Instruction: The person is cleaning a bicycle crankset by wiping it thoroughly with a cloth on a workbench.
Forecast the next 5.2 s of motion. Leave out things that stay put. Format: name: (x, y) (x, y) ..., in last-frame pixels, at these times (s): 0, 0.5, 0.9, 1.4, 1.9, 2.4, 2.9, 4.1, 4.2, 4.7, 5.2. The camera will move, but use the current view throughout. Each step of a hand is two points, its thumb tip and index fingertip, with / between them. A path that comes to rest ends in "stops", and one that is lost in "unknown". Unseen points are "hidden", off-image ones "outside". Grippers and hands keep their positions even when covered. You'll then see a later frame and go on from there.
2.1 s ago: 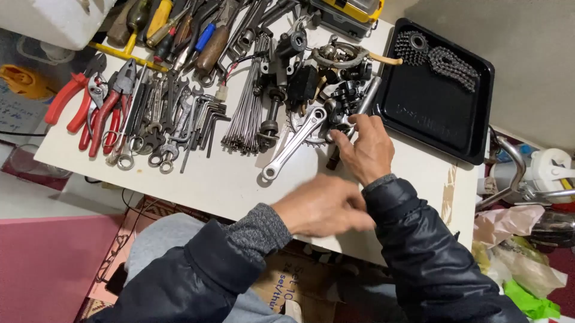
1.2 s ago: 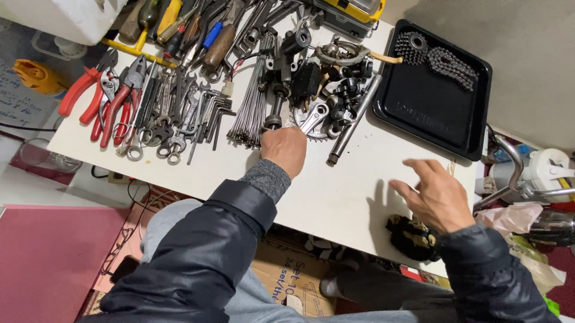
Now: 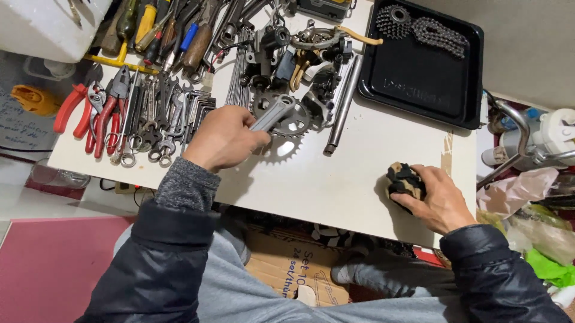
silver bicycle crankset: (279, 113) (319, 117) (323, 99) (341, 102) (365, 93) (375, 123) (390, 169) (388, 172) (396, 170) (424, 148) (395, 101)
black and tan cloth: (405, 184) (434, 169) (410, 170) (424, 121) (361, 182) (461, 167) (435, 195) (450, 176) (481, 168) (476, 147) (444, 138)
left hand: (267, 137)/(259, 141) (298, 151)/(290, 147) (308, 137)/(297, 132) (327, 144)/(315, 134) (350, 139)/(338, 129) (363, 165)/(353, 151) (377, 197)/(366, 184) (382, 190)/(372, 197) (391, 190)/(379, 194) (410, 185)/(397, 185) (410, 161)/(371, 150)
right hand: (394, 195)/(413, 167) (423, 175)/(448, 161) (405, 176)/(425, 175) (420, 108)/(439, 98) (358, 186)/(359, 172) (471, 150)/(489, 154) (434, 188)/(448, 178) (452, 165)/(462, 161) (495, 154)/(497, 150) (470, 138)/(488, 130) (452, 127)/(450, 115)

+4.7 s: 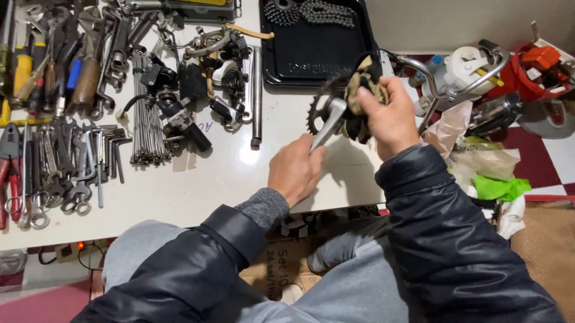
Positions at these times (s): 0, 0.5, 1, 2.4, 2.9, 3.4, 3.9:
silver bicycle crankset: (332, 113) (284, 77) (278, 70) (301, 110) (308, 86) (306, 76) (320, 103)
black and tan cloth: (362, 97) (321, 95) (344, 95) (320, 83) (357, 82) (375, 76) (353, 93)
left hand: (324, 149)/(317, 154) (306, 126)/(278, 129) (287, 119)/(273, 127) (306, 136)/(297, 145) (298, 122)/(299, 146) (293, 115)/(298, 138) (303, 130)/(304, 152)
right hand: (360, 91)/(374, 80) (331, 84)/(327, 75) (375, 71)/(372, 63) (319, 98)/(318, 89) (361, 48)/(369, 41) (413, 51)/(418, 25) (352, 69)/(360, 61)

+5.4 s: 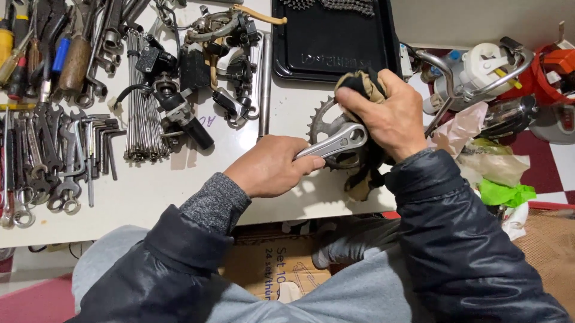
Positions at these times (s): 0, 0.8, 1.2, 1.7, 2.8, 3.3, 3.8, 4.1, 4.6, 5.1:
silver bicycle crankset: (340, 138) (336, 136) (317, 107) (312, 125) (305, 123) (299, 123) (309, 121) (321, 109) (319, 120) (325, 113)
black and tan cloth: (363, 99) (369, 115) (367, 110) (327, 94) (318, 99) (306, 96) (326, 89) (346, 118) (341, 92) (348, 108)
left hand: (318, 158)/(302, 172) (316, 160)/(300, 169) (305, 137)/(288, 155) (312, 150)/(296, 156) (307, 148)/(290, 156) (305, 146)/(287, 154) (310, 148)/(292, 158) (311, 144)/(294, 153) (315, 150)/(298, 160) (314, 147)/(298, 155)
right hand: (337, 94)/(363, 99) (357, 76)/(366, 82) (382, 69)/(396, 65) (316, 99)/(322, 91) (304, 105)/(317, 98) (297, 112)/(304, 106) (320, 88)/(328, 87) (350, 83)/(355, 85) (332, 81)/(340, 79) (347, 79)/(359, 77)

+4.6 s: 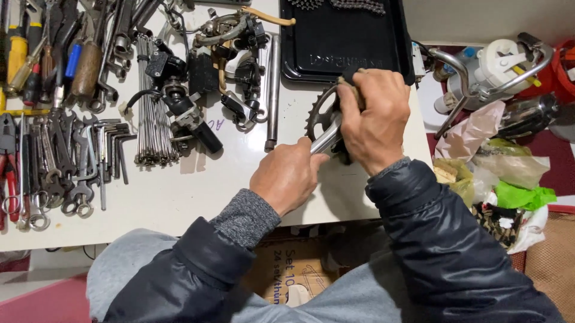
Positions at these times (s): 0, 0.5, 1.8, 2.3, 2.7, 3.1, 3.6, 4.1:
silver bicycle crankset: (328, 123) (334, 116) (333, 99) (331, 89) (338, 96) (348, 116) (353, 112) (347, 104)
black and tan cloth: (350, 94) (358, 111) (372, 103) (375, 103) (383, 101) (388, 84) (390, 85) (389, 89)
left hand: (324, 154)/(307, 164) (323, 151)/(307, 159) (325, 135)/(313, 160) (316, 128)/(316, 156) (323, 133)/(320, 161) (331, 148)/(319, 173) (335, 146)/(319, 169) (331, 141)/(318, 167)
right hand: (342, 84)/(350, 81) (357, 81)/(369, 78) (365, 84)/(373, 64) (367, 95)/(380, 61) (374, 75)/(383, 64) (379, 72)/(387, 62) (371, 91)/(388, 72) (375, 90)/(389, 72)

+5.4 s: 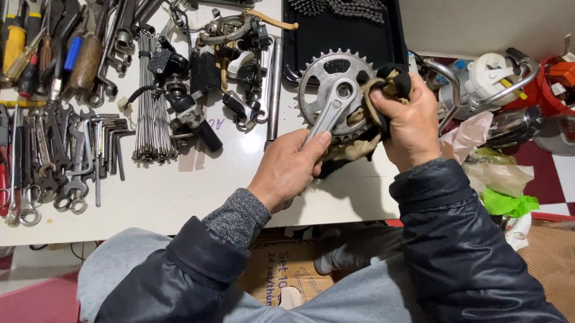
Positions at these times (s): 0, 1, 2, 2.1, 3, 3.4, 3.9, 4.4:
silver bicycle crankset: (337, 97) (352, 118) (355, 125) (358, 123) (356, 147) (356, 151) (346, 160) (354, 155)
black and tan cloth: (382, 100) (395, 101) (391, 93) (392, 88) (378, 93) (378, 106) (369, 121) (387, 118)
left hand: (323, 133)/(319, 161) (332, 150)/(317, 174) (336, 153)/(325, 176) (339, 152)/(323, 175) (331, 168)/(317, 182) (332, 172)/(317, 184) (322, 174)/(306, 186) (324, 173)/(308, 186)
right hand: (369, 91)/(390, 77) (380, 87)/(395, 84) (370, 96)/(388, 82) (381, 89)/(394, 70) (362, 92)/(368, 82) (342, 123)/(356, 98) (342, 145)/(351, 117) (355, 131)/(366, 98)

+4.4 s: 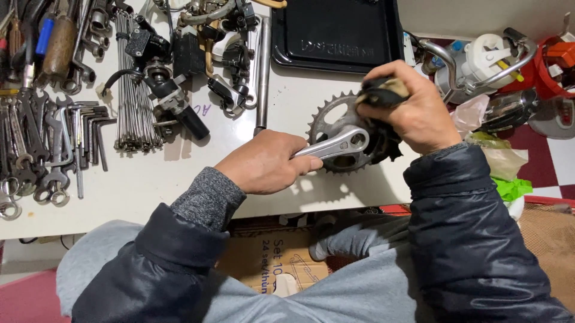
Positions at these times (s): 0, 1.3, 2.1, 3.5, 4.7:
silver bicycle crankset: (346, 139) (348, 106) (329, 81) (312, 114) (313, 114)
black and tan cloth: (381, 99) (388, 71) (396, 82) (327, 71) (333, 80)
left hand: (315, 159)/(299, 172) (325, 136)/(311, 160) (317, 120)/(311, 144) (315, 142)/(310, 151) (317, 146)/(309, 149)
right hand: (348, 113)/(359, 79) (367, 69)/(388, 52) (397, 54)/(398, 49) (314, 86)/(327, 66) (332, 80)/(326, 70)

